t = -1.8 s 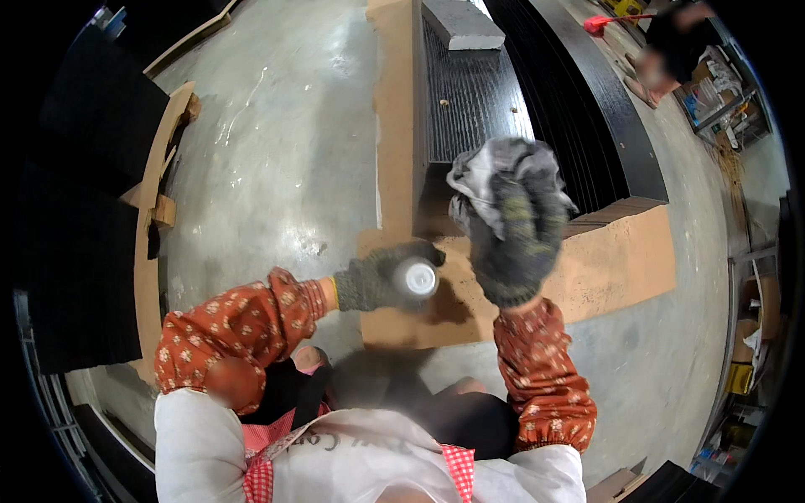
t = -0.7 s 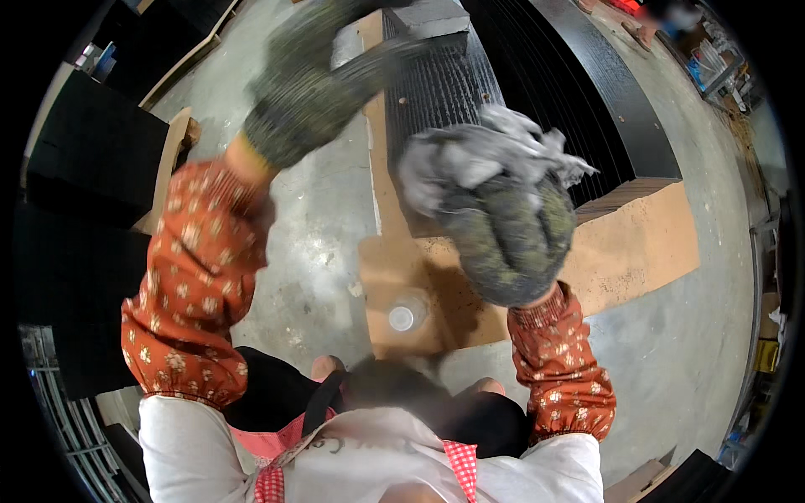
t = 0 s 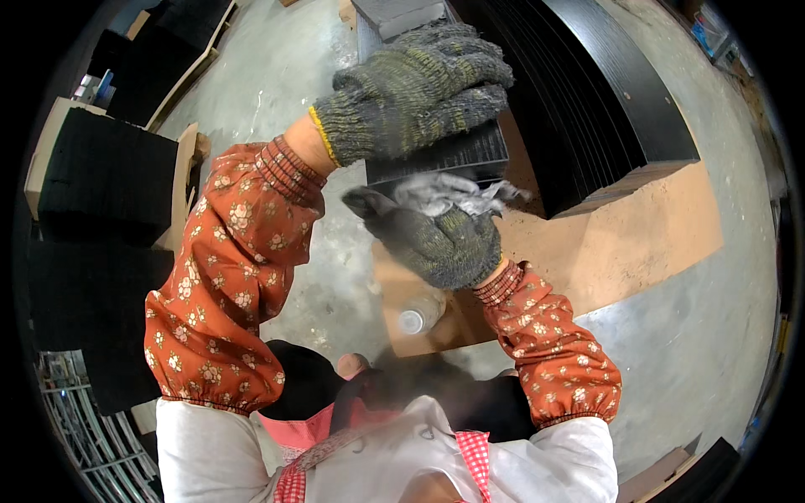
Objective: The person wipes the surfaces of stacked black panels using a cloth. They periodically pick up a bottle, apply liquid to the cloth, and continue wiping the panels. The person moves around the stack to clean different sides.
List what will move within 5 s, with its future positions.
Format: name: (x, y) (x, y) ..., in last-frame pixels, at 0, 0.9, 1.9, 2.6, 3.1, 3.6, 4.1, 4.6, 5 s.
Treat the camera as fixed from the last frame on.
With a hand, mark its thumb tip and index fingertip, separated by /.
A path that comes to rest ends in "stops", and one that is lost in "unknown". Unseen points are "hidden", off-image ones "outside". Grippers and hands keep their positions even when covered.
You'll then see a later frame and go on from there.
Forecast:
grey-white wiping cloth: (450, 196) (447, 183) (468, 203) (486, 254) (486, 261) (498, 273) (503, 270) (478, 260) (481, 290)
clear plastic bottle with white cap: (421, 313) (421, 313) (421, 313) (421, 313) (396, 278) (450, 287) (453, 250) (387, 235) (387, 236)
left hand: (480, 104)/(501, 75) (448, 109)/(490, 92) (430, 100)/(478, 78) (423, 51)/(438, 28) (395, 284)/(420, 228) (452, 309)/(454, 287) (454, 275)/(453, 249) (425, 258)/(431, 221) (381, 257)/(392, 214)
right hand: (412, 242)/(390, 218) (437, 243)/(432, 222) (452, 230)/(442, 209) (499, 240)/(495, 227) (510, 235)/(501, 228) (492, 252)/(488, 246) (486, 253)/(473, 254) (472, 243)/(459, 243) (495, 250)/(478, 247)

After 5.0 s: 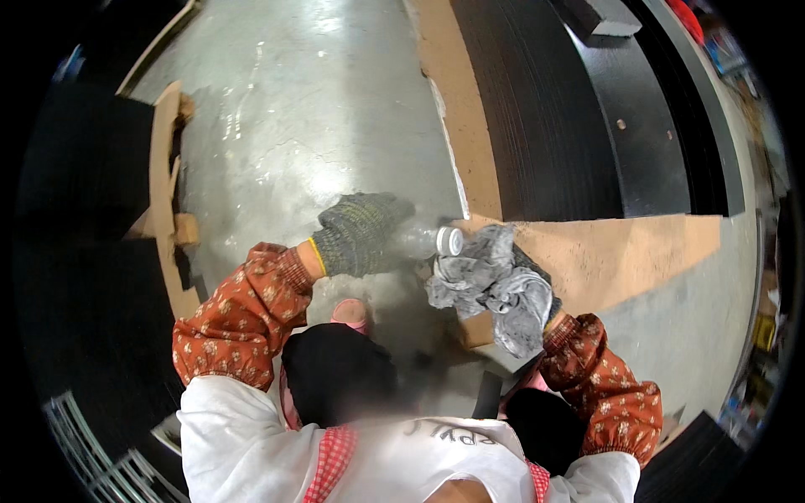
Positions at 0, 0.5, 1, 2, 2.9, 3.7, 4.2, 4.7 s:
grey-white wiping cloth: (494, 284) (490, 267) (482, 262) (598, 278) (673, 298) (623, 231) (573, 242) (572, 231)
clear plastic bottle with white cap: (413, 241) (415, 221) (410, 209) (468, 208) stops
left hand: (405, 261)/(410, 214) (420, 224)/(424, 202) (434, 229)/(438, 205) (344, 146)/(335, 117) (697, 276)/(709, 266) (687, 239)/(694, 237) (689, 239)/(695, 229) (689, 237)/(694, 222)
right hand: (506, 249)/(489, 245) (509, 242)/(487, 235) (507, 236)/(487, 226) (625, 271)/(615, 253) (682, 293)/(680, 283) (605, 221)/(626, 232) (583, 236)/(598, 243) (578, 234)/(577, 230)

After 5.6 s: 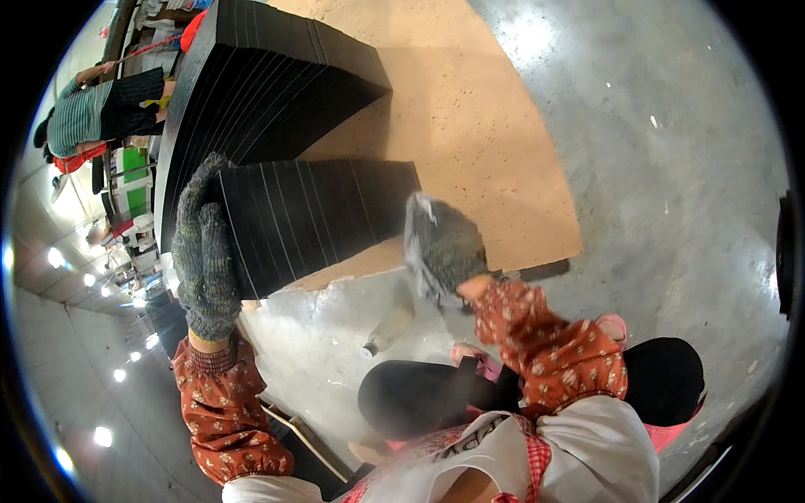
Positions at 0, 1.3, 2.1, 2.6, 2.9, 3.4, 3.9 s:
grey-white wiping cloth: (420, 241) (249, 252) (373, 225) (431, 296) (452, 303) (458, 275) (424, 309)
clear plastic bottle with white cap: (390, 329) (390, 329) (390, 329) (390, 329) (390, 329) (390, 312) (380, 342)
left hand: (214, 202)/(214, 157) (206, 208)/(210, 165) (210, 198)/(211, 155) (264, 335)/(246, 314) (407, 335)/(359, 317) (416, 302)/(403, 289) (416, 325)/(397, 311)
right hand: (414, 214)/(420, 198) (307, 297)/(282, 252) (380, 251)/(380, 220) (415, 277)/(411, 259) (439, 290)/(425, 271) (455, 274)/(441, 256) (417, 297)/(419, 284)

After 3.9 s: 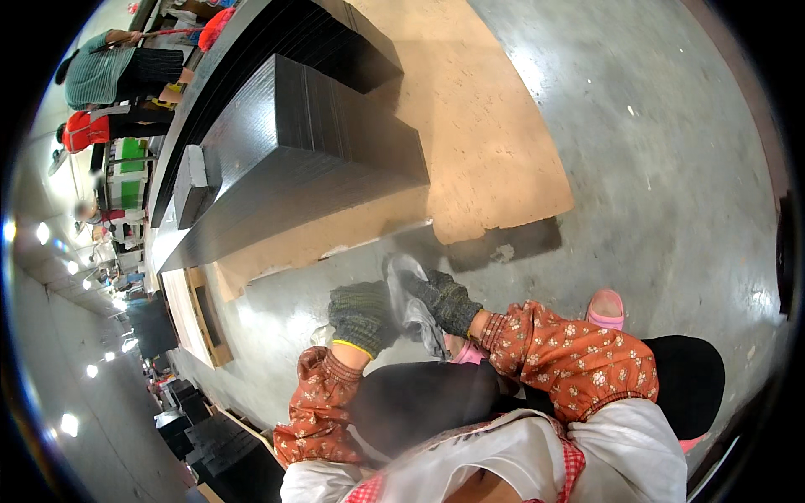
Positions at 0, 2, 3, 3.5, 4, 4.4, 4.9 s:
grey-white wiping cloth: (410, 302) (420, 209) (445, 294) (367, 51) (375, 128) (403, 150) (346, 120)
clear plastic bottle with white cap: (358, 324) (371, 308) (329, 295) (254, 273) (259, 200) (269, 197) (277, 204)
left hand: (400, 321)/(379, 305) (415, 294)/(379, 280) (393, 300)/(390, 277) (378, 301)/(355, 258) (315, 265)/(260, 231) (310, 258)/(250, 232) (308, 254)/(234, 223)
right hand: (403, 285)/(406, 276) (412, 213)/(414, 193) (424, 265)/(416, 270) (365, 35)/(363, 18) (375, 114)/(371, 109) (387, 128)/(389, 118) (352, 140)/(344, 86)

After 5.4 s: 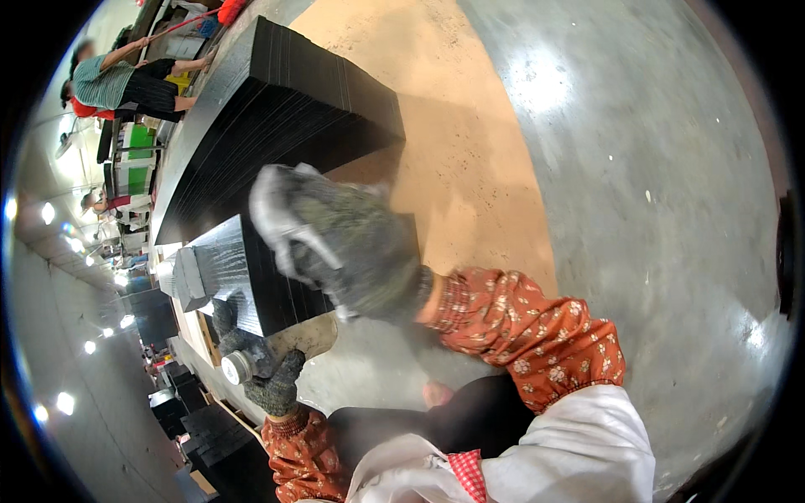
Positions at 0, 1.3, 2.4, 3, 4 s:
grey-white wiping cloth: (284, 224) (421, 208) (364, 405) (413, 458) hidden
clear plastic bottle with white cap: (282, 348) (338, 341) (347, 449) outside outside
left hand: (298, 353)/(240, 320) (357, 361)/(338, 337) (341, 395)/(328, 398) outside/(405, 502) outside
right hand: (307, 258)/(301, 193) (354, 206)/(351, 194) (339, 418)/(357, 428) (402, 475)/(401, 477) unknown

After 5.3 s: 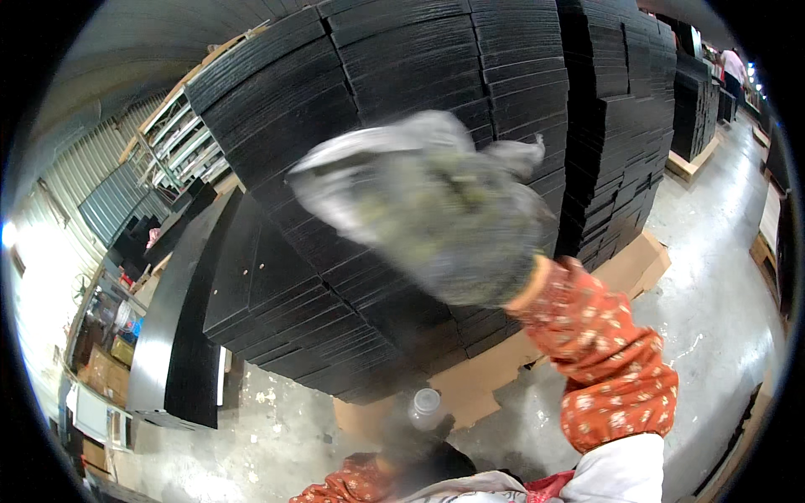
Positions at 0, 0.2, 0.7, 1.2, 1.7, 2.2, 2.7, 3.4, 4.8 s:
grey-white wiping cloth: (377, 163) (395, 155) (432, 235) (400, 213) (387, 209) (405, 247) (424, 283) (481, 371) (519, 399)
clear plastic bottle with white cap: (420, 417) (417, 417) (419, 417) (422, 418) (414, 416) (411, 421) (410, 422) (404, 420) (479, 383)
left hand: (457, 419)/(436, 396) (450, 420)/(431, 398) (449, 419)/(430, 396) (451, 421)/(428, 397) (445, 422)/(421, 401) (440, 425)/(418, 406) (436, 426)/(418, 409) (435, 425)/(409, 401) (490, 393)/(478, 359)
right hand: (402, 225)/(381, 176) (398, 209)/(378, 167) (427, 267)/(416, 227) (411, 261)/(399, 224) (407, 268)/(390, 227) (408, 288)/(405, 253) (423, 323)/(419, 292) (475, 377)/(479, 354) (509, 403)/(516, 351)

